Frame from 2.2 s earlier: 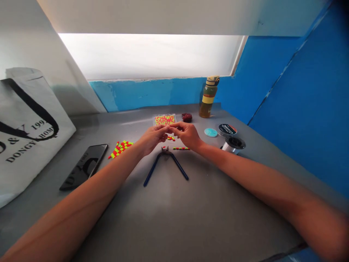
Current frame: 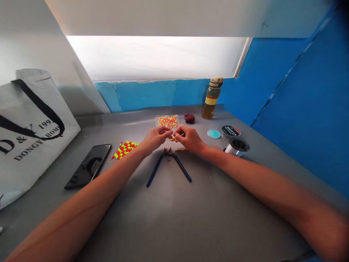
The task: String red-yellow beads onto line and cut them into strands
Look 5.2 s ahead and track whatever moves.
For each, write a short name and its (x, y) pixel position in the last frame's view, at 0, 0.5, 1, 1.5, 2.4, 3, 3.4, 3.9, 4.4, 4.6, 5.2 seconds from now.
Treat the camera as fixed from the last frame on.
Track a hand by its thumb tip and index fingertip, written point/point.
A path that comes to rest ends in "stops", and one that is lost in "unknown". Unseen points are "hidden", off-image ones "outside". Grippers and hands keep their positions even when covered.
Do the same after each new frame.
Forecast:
left hand: (174, 132)/(174, 134) (176, 135)/(174, 138) (174, 133)/(173, 134) (173, 134)/(173, 133) (175, 132)/(171, 135) (172, 135)/(173, 134) (174, 129)/(173, 133) (173, 128)/(173, 130) (173, 132)/(174, 133) (173, 132)/(174, 133) (168, 123)/(166, 126)
right hand: (175, 134)/(176, 137) (175, 135)/(176, 137) (174, 133)/(174, 130) (174, 132)/(174, 132) (175, 129)/(176, 130) (177, 128)/(178, 129) (176, 129)/(178, 130) (178, 128)/(179, 127) (180, 125)/(180, 125) (181, 124)/(182, 124) (180, 125)/(178, 125)

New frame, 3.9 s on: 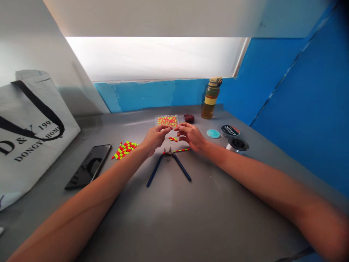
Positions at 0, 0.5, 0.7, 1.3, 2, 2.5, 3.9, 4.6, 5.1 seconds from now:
red-yellow bead strand on clear line: (179, 151) (179, 151) (180, 151) (179, 151) (176, 142) (173, 136) (178, 144) (181, 149) (182, 149)
left hand: (173, 128)/(173, 130) (173, 132)/(173, 133) (173, 132)/(173, 133) (167, 124)/(166, 126) (148, 125)/(148, 124) (170, 134)/(173, 128) (171, 134)/(171, 134) (173, 137)/(173, 136) (169, 133)/(169, 132)
right hand: (178, 128)/(179, 127) (180, 125)/(180, 125) (181, 124)/(181, 124) (180, 125)/(177, 125) (173, 130)/(173, 135) (171, 133)/(177, 138) (173, 127)/(171, 141) (176, 138)/(175, 141) (174, 138)/(175, 143)

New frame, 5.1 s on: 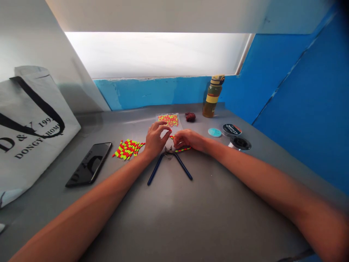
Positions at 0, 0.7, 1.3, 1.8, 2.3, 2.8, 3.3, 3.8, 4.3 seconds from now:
left hand: (170, 131)/(170, 130) (170, 132)/(170, 132) (167, 129)/(167, 129) (164, 127)/(165, 127) (157, 133)/(161, 121) (168, 129)/(169, 130) (157, 126)/(159, 125) (169, 134)/(174, 133) (176, 139)/(177, 138)
right hand: (175, 136)/(176, 141) (175, 138)/(174, 140) (177, 142)/(177, 146) (179, 143)/(179, 147) (174, 142)/(175, 143) (175, 134)/(174, 136) (178, 147)/(178, 147) (176, 140)/(184, 140) (176, 139)/(181, 140)

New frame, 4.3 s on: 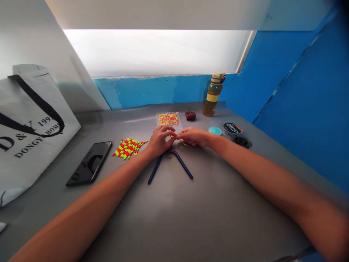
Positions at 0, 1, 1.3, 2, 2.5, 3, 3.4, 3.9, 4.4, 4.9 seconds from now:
red-yellow bead strand on clear line: (183, 142) (187, 147) (188, 148) stops
left hand: (176, 138)/(177, 137) (174, 133)/(174, 133) (169, 128)/(169, 128) (173, 132)/(173, 132) (169, 129)/(169, 129) (174, 133)/(174, 133) (168, 129)/(168, 128) (165, 128)/(166, 127) (162, 126)/(161, 126) (157, 132)/(159, 123)
right hand: (177, 138)/(181, 139) (176, 138)/(181, 140) (179, 143)/(185, 144) (176, 135)/(183, 138) (178, 140)/(184, 141) (177, 136)/(183, 140) (181, 139)/(186, 142) (181, 139)/(187, 143) (175, 137)/(176, 141) (175, 138)/(171, 137)

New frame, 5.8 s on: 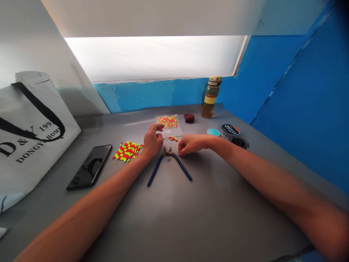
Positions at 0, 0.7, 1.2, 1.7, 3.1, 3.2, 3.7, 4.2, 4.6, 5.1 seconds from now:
red-yellow bead strand on clear line: hidden (181, 145) (181, 145) (181, 146) (182, 152) (182, 152) (183, 153) stops
left hand: (158, 135)/(164, 128) (173, 141)/(177, 138) (175, 140)/(178, 139) (173, 138)/(175, 137) (172, 136)/(173, 136) (174, 138)/(174, 137) (170, 134)/(170, 133) (167, 131)/(167, 130) (172, 136)/(172, 135) (168, 132)/(168, 131)
right hand: (180, 156)/(181, 156) (175, 142)/(183, 143) (176, 142)/(182, 142) (176, 143)/(181, 142) (176, 137)/(181, 140) (176, 138)/(181, 141) (178, 143)/(182, 145) (174, 140)/(182, 145) (174, 135)/(177, 141) (179, 142)/(184, 145)

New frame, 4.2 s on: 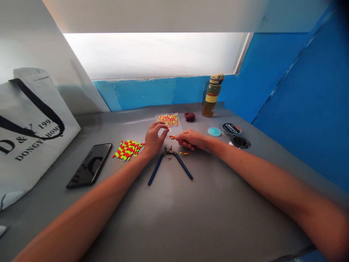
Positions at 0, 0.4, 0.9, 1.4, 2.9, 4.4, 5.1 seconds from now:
red-yellow bead strand on clear line: (184, 153) (184, 154) (184, 154) (185, 154) (179, 153) (183, 146) (184, 149)
left hand: (168, 129)/(168, 128) (173, 134)/(173, 133) (169, 131)/(169, 130) (165, 128)/(165, 127) (159, 132)/(164, 124) (176, 137)/(177, 136) (173, 136)/(175, 135)
right hand: (175, 139)/(183, 144) (175, 133)/(177, 140) (180, 141)/(185, 143) (180, 141)/(185, 144) (182, 155)/(181, 154) (181, 146)/(183, 143) (176, 137)/(180, 140)

